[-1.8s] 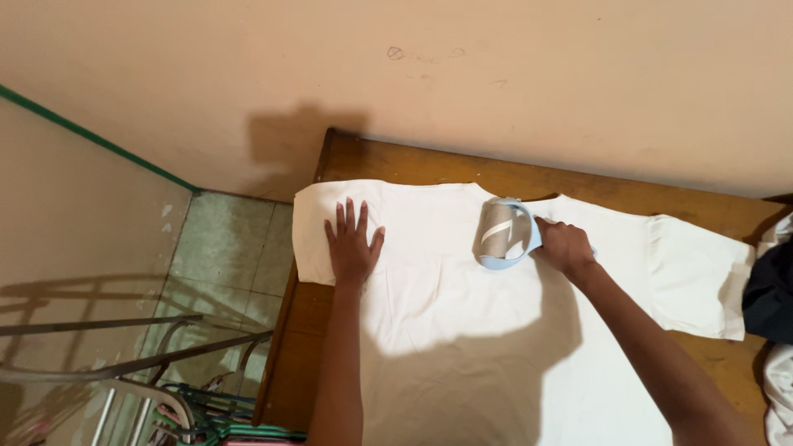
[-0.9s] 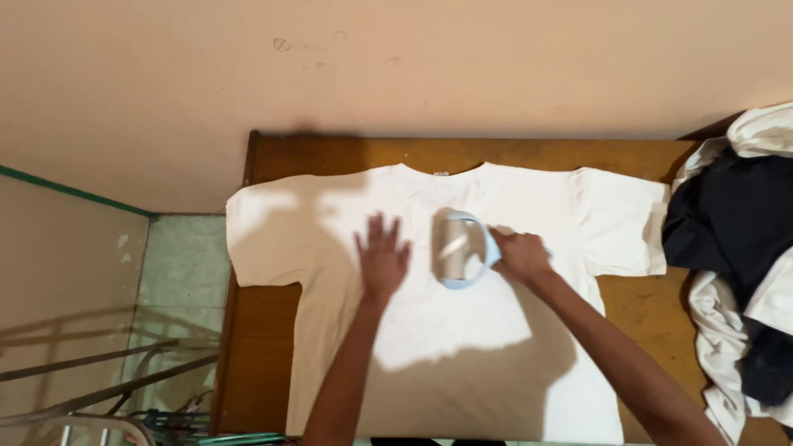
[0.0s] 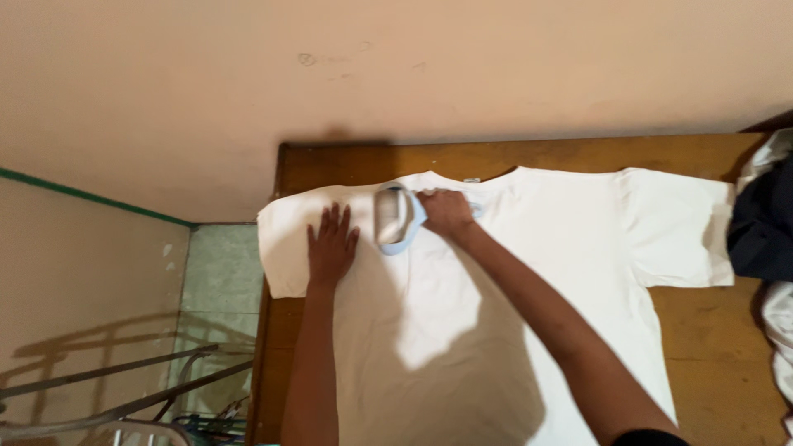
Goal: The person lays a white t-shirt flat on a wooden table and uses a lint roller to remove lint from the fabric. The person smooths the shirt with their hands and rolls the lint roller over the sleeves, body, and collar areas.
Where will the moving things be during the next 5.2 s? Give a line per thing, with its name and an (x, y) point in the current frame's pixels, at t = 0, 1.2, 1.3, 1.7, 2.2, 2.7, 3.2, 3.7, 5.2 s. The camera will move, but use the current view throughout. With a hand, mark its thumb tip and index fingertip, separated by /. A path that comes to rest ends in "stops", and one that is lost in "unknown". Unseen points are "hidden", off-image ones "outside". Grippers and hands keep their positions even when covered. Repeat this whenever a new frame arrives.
light blue lint roller: (404, 219) (505, 221) (474, 220) (376, 222) (492, 219) (630, 235) (490, 222) (386, 222) (462, 227)
right hand: (421, 215)/(422, 198) (533, 230)/(530, 201) (497, 226)/(497, 199) (401, 222)/(393, 201) (518, 228)/(515, 198) (665, 249)/(662, 218) (516, 228)/(514, 200) (412, 221)/(407, 205) (488, 227)/(482, 204)

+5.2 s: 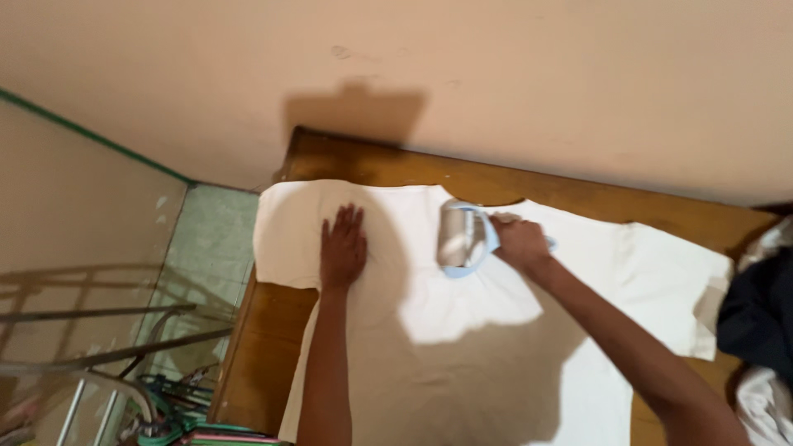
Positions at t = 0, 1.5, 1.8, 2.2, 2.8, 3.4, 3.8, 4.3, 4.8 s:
light blue lint roller: (470, 238) (621, 265) (604, 264) (486, 304) (575, 321) (581, 319) (486, 301) (574, 322) (597, 328)
left hand: (361, 234)/(359, 209) (361, 227)/(358, 205) (402, 255)/(401, 226) (450, 284)/(449, 255) stops
right hand: (496, 243)/(494, 219) (654, 286)/(656, 252) (626, 286)/(635, 252) (522, 312)/(506, 281) (601, 331)/(602, 304) (609, 338)/(609, 306) (517, 307)/(513, 288) (603, 343)/(604, 310) (626, 348)/(627, 316)

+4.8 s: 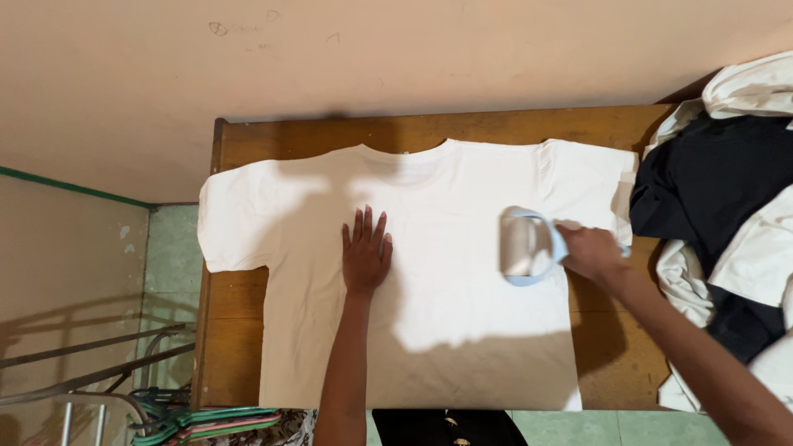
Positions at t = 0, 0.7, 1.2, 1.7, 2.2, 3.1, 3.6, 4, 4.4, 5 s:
light blue lint roller: (534, 245) (441, 244) (572, 246) (456, 251) (477, 249) (436, 248) (509, 249) (547, 252) (431, 250) (549, 251)
right hand: (561, 256)/(558, 227) (463, 242)/(458, 219) (602, 255)/(595, 224) (482, 249)/(473, 226) (504, 256)/(496, 226) (457, 247)/(450, 224) (533, 259)/(528, 225) (574, 262)/(569, 233) (458, 250)/(449, 227) (576, 260)/(571, 228)

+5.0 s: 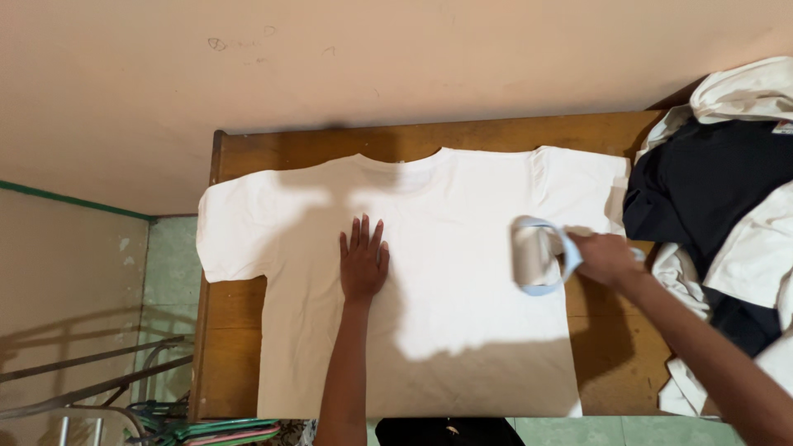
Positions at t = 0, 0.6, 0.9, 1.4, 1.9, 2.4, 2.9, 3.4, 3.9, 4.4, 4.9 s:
light blue lint roller: (546, 255) (449, 254) (426, 254) (557, 260) (465, 254) (331, 266) (316, 262) (429, 253) (323, 256) (352, 257) (412, 258)
left hand: (384, 246)/(380, 222) (385, 244)/(380, 221) (384, 246)/(380, 221) (386, 244)/(381, 221) (340, 251)/(326, 229) (271, 280)/(258, 257) (264, 279)/(256, 254) stops
right hand: (573, 264)/(568, 232) (475, 259)/(466, 230) (450, 254)/(444, 232) (582, 269)/(579, 247) (492, 262)/(484, 233) (353, 272)/(356, 254) (339, 265)/(336, 243) (452, 267)/(449, 236) (347, 262)/(341, 237) (376, 266)/(371, 240) (436, 269)/(429, 240)

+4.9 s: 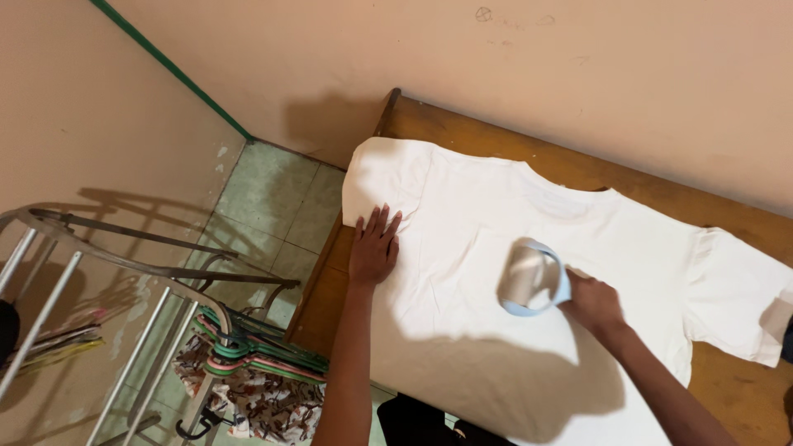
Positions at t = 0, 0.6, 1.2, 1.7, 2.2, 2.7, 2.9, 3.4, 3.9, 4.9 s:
light blue lint roller: (537, 279) (426, 235) (529, 273) (476, 250) (444, 237) (544, 279) (541, 278) (434, 233) (468, 246) (445, 235)
right hand: (560, 300)/(563, 270) (447, 242)/(453, 230) (550, 294)/(558, 263) (495, 264)/(501, 241) (466, 249)/(470, 232) (575, 298)/(577, 277) (573, 297)/(573, 277) (455, 242)/(461, 226) (490, 260)/(495, 238) (468, 252)/(472, 227)

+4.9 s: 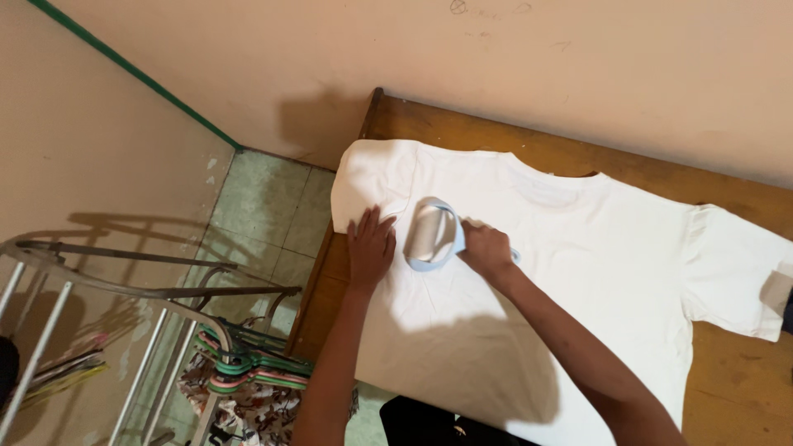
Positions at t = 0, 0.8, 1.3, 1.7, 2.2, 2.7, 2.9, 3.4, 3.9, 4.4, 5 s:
light blue lint roller: (437, 234) (542, 266) (683, 320) (672, 316) (502, 262) (421, 235) (450, 245) (575, 287) (684, 328) (590, 287) (439, 245)
left hand: (390, 235)/(392, 217) (403, 227)/(398, 203) (398, 230)/(394, 207) (398, 232)/(393, 210) (394, 238)/(391, 213) (390, 235)/(391, 210) (399, 233)/(390, 210) (483, 253)/(475, 224) (538, 286)/(532, 255) (464, 262)/(455, 232) (403, 238)/(401, 219)
right hand: (461, 249)/(463, 224) (569, 282)/(571, 255) (723, 343)/(718, 304) (711, 341)/(703, 304) (529, 271)/(529, 254) (442, 246)/(450, 236) (473, 251)/(476, 236) (601, 303)/(605, 278) (720, 351)/(719, 313) (616, 306)/(620, 276) (461, 252)/(469, 241)

